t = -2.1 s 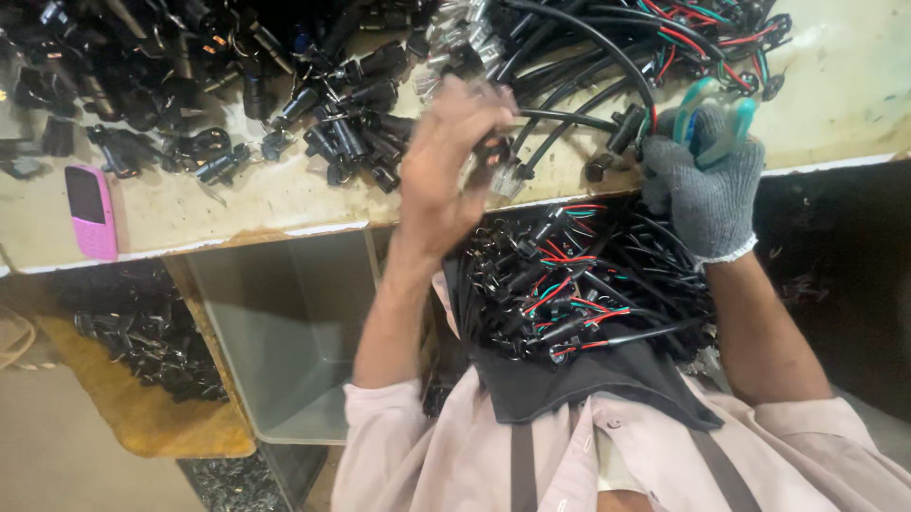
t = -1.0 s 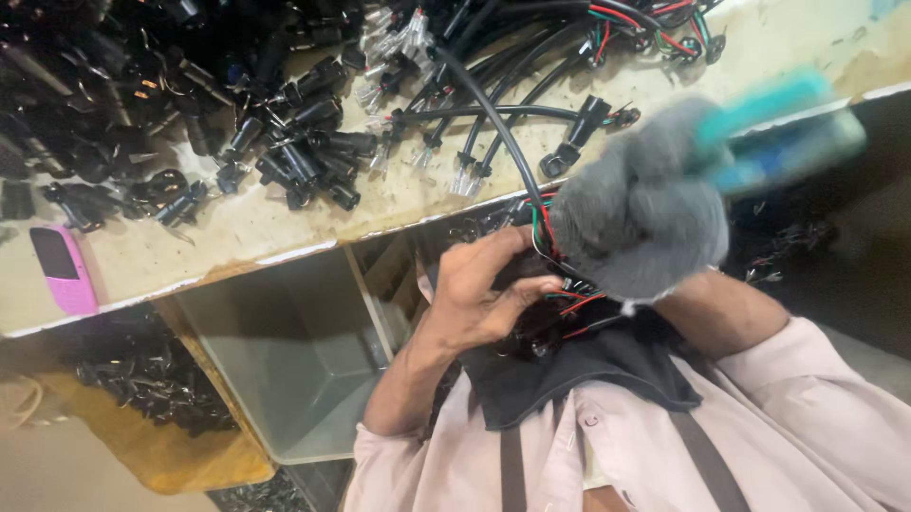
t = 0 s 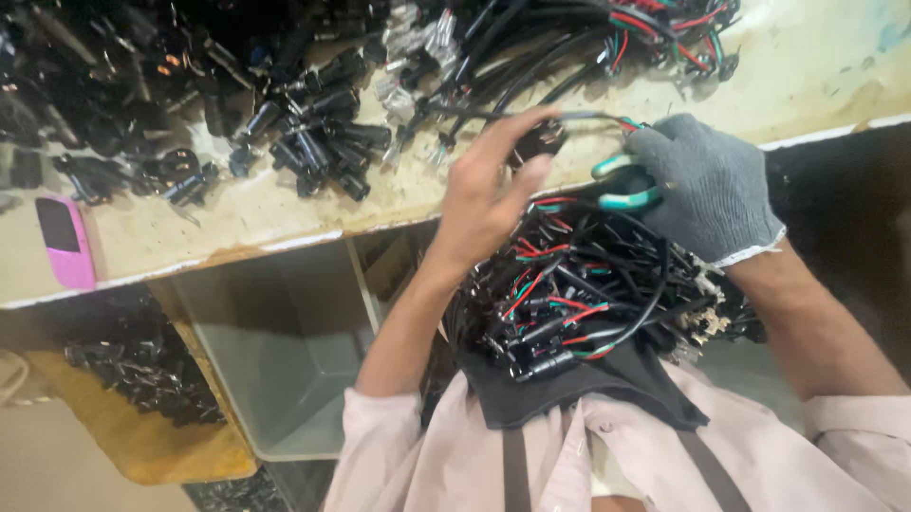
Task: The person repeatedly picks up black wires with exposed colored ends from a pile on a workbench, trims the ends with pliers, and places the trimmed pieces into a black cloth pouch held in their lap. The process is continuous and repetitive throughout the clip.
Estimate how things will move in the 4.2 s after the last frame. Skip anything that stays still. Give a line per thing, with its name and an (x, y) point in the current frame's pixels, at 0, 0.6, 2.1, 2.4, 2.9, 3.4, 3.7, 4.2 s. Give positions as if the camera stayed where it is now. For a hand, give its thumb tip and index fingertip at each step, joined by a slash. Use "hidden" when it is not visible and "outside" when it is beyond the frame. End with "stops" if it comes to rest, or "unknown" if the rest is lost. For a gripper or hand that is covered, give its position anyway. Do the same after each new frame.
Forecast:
teal-handled pliers: (629, 182) (637, 270) (704, 153) (624, 261) (691, 86) (559, 17) (563, 51) (563, 131)
black cable with colored wires: (548, 115) (451, 172) hidden hidden hidden hidden hidden hidden
black cable with colored wires: hidden hidden (555, 102) (509, 120) (501, 128) (658, 286) hidden hidden
black cable with colored wires: hidden hidden hidden hidden hidden hidden (510, 117) (489, 140)
black cylindrical key switch: (539, 141) (541, 238) hidden hidden hidden hidden hidden hidden
black cylindrical key switch: hidden hidden (538, 220) (535, 228) (513, 246) hidden hidden hidden
left hand: (549, 174)/(548, 123) (571, 244)/(569, 210) (538, 227)/(559, 197) (552, 232)/(559, 204) (557, 272)/(543, 203) (516, 281)/(525, 232) (357, 144)/(321, 97) (377, 148)/(357, 111)
right hand: (631, 176)/(636, 147) (596, 252)/(590, 239) (604, 184)/(614, 177) (577, 232)/(583, 231) (533, 164)/(537, 149) (579, 21)/(564, 3) (577, 24)/(557, 15) (585, 115)/(576, 81)

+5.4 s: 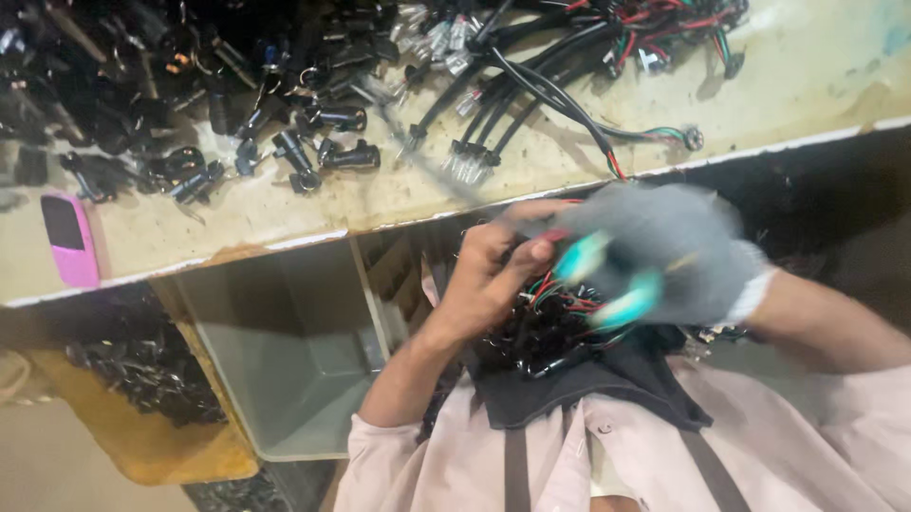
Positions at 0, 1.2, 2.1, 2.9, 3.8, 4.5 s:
teal-handled pliers: (605, 280) (636, 166) (609, 277) (873, 219) (601, 25) (668, 138)
black cable with colored wires: (558, 97) (575, 83) (561, 111) (551, 114) (737, 190) (628, 350)
black cable with colored wires: (572, 117) (572, 117) (572, 117) (572, 117) (572, 117) (566, 96)
black cylindrical key switch: (349, 156) (342, 165) (546, 233) (541, 248) hidden hidden
left hand: (545, 245)/(560, 224) (368, 168)/(342, 137) (568, 246)/(567, 206) (568, 263)/(564, 223) (648, 381)/(705, 311) (360, 152)/(333, 118)
right hand: (596, 245)/(585, 214) (648, 164)/(662, 146) (580, 249)/(575, 215) (659, 216)/(649, 200) (548, 19)/(556, 22) (664, 132)/(673, 98)

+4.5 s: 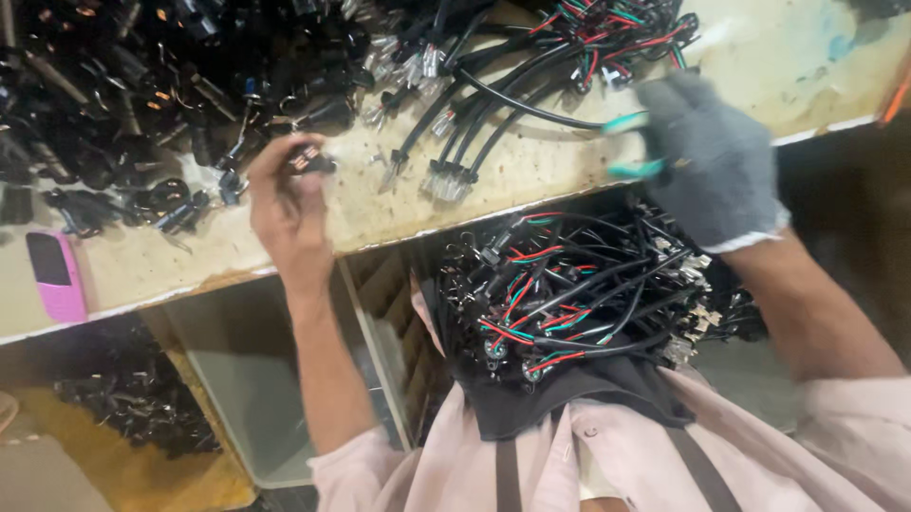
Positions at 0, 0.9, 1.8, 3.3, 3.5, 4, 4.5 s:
teal-handled pliers: (632, 146) (660, 163) (764, 227) (638, 145) (562, 317) (591, 176) (640, 87)
black cable with colored wires: (534, 112) (562, 96) (533, 121) hidden hidden hidden hidden
black cable with colored wires: hidden hidden hidden (520, 130) (495, 130) (503, 129) (484, 141)
black cylindrical key switch: (307, 162) (539, 221) (531, 241) hidden hidden hidden hidden
black cylindrical key switch: hidden hidden hidden (496, 226) (502, 241) (510, 237) (500, 256)
left hand: (339, 175)/(311, 144) (550, 226)/(561, 202) (547, 247)/(557, 223) (498, 238)/(500, 189) (524, 256)/(530, 199) (530, 246)/(523, 204) (523, 262)/(520, 210)
right hand: (628, 141)/(633, 109) (662, 155)/(669, 133) (606, 254)/(607, 225) (566, 173)/(582, 158) (566, 262)/(563, 248) (549, 227)/(551, 213) (554, 164)/(562, 165)

